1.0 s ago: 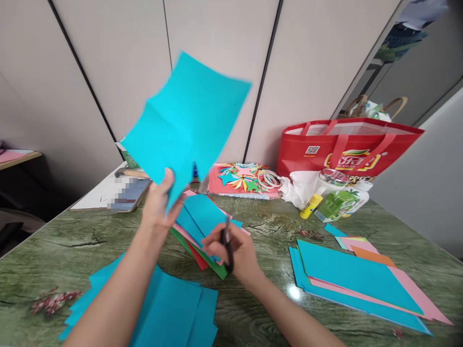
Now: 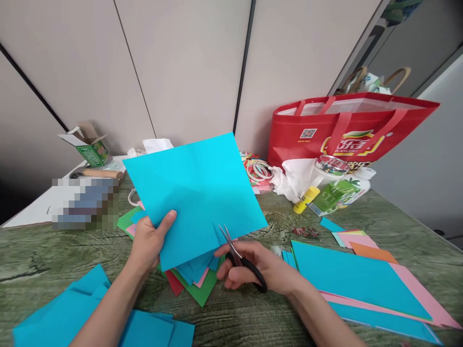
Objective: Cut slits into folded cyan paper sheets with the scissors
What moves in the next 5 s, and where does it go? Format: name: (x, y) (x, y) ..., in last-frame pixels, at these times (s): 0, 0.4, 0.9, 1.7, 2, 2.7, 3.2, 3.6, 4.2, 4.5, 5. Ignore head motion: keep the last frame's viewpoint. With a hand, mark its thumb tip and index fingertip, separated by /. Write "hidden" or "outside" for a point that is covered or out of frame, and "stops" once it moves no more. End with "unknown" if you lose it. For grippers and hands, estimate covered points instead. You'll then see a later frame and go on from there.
black-handled scissors: (237, 256) (246, 260) (240, 261) (232, 258) (234, 256) (241, 259) stops
creased cyan paper sheet: (197, 198) (201, 200) (193, 196) (188, 190) (192, 192) (212, 202) (212, 202) (212, 203) (214, 204) stops
left hand: (178, 211)/(175, 202) (179, 212)/(178, 203) (176, 208)/(172, 201) (178, 207)/(172, 198) (180, 208)/(175, 199) (191, 217)/(188, 209) stops
right hand: (232, 278)/(222, 260) (244, 285)/(222, 241) (234, 291)/(220, 265) (224, 285)/(214, 257) (227, 274)/(214, 251) (226, 263)/(223, 222) (224, 263)/(221, 223) (224, 263)/(219, 232) (220, 263)/(227, 258) (217, 266)/(233, 261) (220, 260)/(232, 264)

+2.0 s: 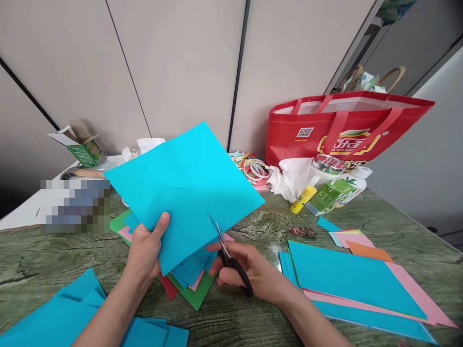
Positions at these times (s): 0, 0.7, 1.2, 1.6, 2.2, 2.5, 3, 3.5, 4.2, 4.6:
black-handled scissors: (229, 259) (236, 262) (236, 263) (236, 264) (236, 264) (236, 265) (236, 264) (238, 268) stops
creased cyan paper sheet: (187, 193) (207, 203) (207, 203) (206, 204) (209, 205) (210, 206) (210, 207) (215, 211) stops
left hand: (173, 210)/(169, 200) (184, 220)/(183, 210) (184, 222)/(182, 211) (184, 222)/(182, 210) (182, 223)/(181, 208) (182, 222)/(182, 209) (182, 222)/(180, 208) (186, 225)/(187, 212) stops
right hand: (221, 279)/(209, 254) (221, 267)/(219, 224) (218, 267)/(216, 224) (218, 267)/(214, 234) (215, 267)/(222, 261) (211, 270)/(228, 265) (215, 264)/(227, 267) (214, 270)/(218, 258) (214, 264)/(228, 267) (213, 266)/(239, 269)

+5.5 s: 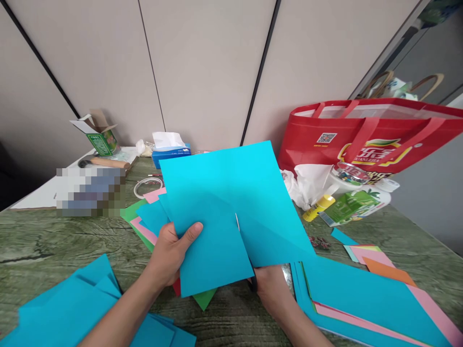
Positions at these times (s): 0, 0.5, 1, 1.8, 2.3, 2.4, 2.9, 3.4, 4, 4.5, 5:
black-handled scissors: (250, 267) hidden hidden (252, 260) (250, 258) (247, 256) (247, 252) (261, 236) (283, 223) (245, 257) (241, 257)
creased cyan paper sheet: (234, 212) (234, 212) (234, 212) (220, 224) (223, 224) (225, 222) (202, 207) (211, 249) (221, 236) (219, 220) (221, 214)
left hand: (200, 224)/(199, 207) (202, 223)/(201, 205) (200, 222)/(200, 206) (205, 227)/(207, 211) (207, 231)/(208, 212) (205, 232)/(205, 209) (185, 211)/(186, 194) (190, 237)/(203, 221) (197, 221)/(198, 217) (195, 214)/(193, 211) (194, 213)/(193, 202)

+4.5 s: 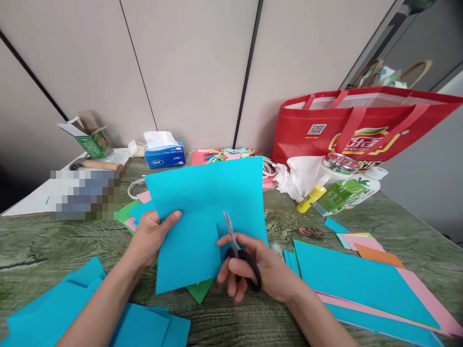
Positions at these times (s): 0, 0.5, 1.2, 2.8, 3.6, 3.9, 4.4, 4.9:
black-handled scissors: (237, 251) (233, 251) (236, 243) (243, 239) stops
creased cyan paper sheet: (211, 216) (214, 210) (222, 215) (234, 210) stops
smartphone: (85, 193) (85, 193) (85, 193) (85, 193) (85, 193) (85, 193) (91, 184) (83, 181)
left hand: (187, 212)/(185, 209) (185, 211)/(185, 200) (195, 218)/(197, 210) unknown
right hand: (231, 260)/(221, 244) (227, 268)/(216, 232) (224, 259)/(217, 235) (231, 248)/(224, 227) (231, 244)/(224, 225) stops

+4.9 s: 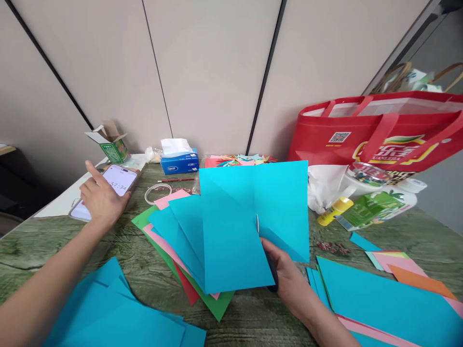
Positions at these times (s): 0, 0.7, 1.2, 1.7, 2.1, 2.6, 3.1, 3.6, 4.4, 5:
smartphone: (110, 187) (112, 190) (107, 191) (105, 199) stops
left hand: (136, 187)/(87, 165) (133, 190)/(124, 185) (143, 186)/(104, 167) (223, 229)/(224, 209) (218, 229)/(218, 221) (216, 230)/(215, 229) (217, 231)/(215, 219) (217, 232)/(215, 218) stops
right hand: (256, 256)/(242, 234) (256, 255)/(242, 237) (259, 252)/(242, 237) (256, 275)/(241, 241) (255, 280)/(242, 244) (252, 272)/(243, 244) (250, 273)/(246, 252) (252, 278)/(243, 248) (256, 281)/(242, 245) (255, 281)/(241, 250)

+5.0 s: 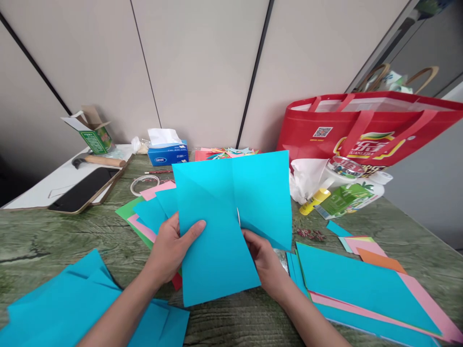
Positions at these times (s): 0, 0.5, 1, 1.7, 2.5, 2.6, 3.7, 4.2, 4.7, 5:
black-handled scissors: (244, 239) (244, 239) (250, 245) (265, 231) (264, 225) (264, 228) (249, 240) (238, 253) (241, 254) (243, 244)
creased cyan paper sheet: (233, 217) (228, 220) (236, 213) (246, 212) (216, 238) (211, 242) (209, 214) (217, 214) (221, 216) (226, 222)
left hand: (202, 221)/(201, 205) (203, 222)/(201, 206) (188, 204)/(187, 197) (211, 204)/(216, 195) (199, 200)/(210, 180) (197, 202)/(206, 179) (186, 207)/(189, 203) (189, 211)/(191, 201) (191, 214)/(190, 207) (197, 219)/(196, 217)
right hand: (234, 263)/(223, 237) (237, 257)/(227, 241) (235, 247)/(231, 236) (243, 246)/(238, 223) (259, 224)/(252, 218) (255, 230)/(252, 218) (242, 242)/(237, 226) (230, 270)/(224, 251) (231, 267)/(220, 252) (232, 267)/(221, 240)

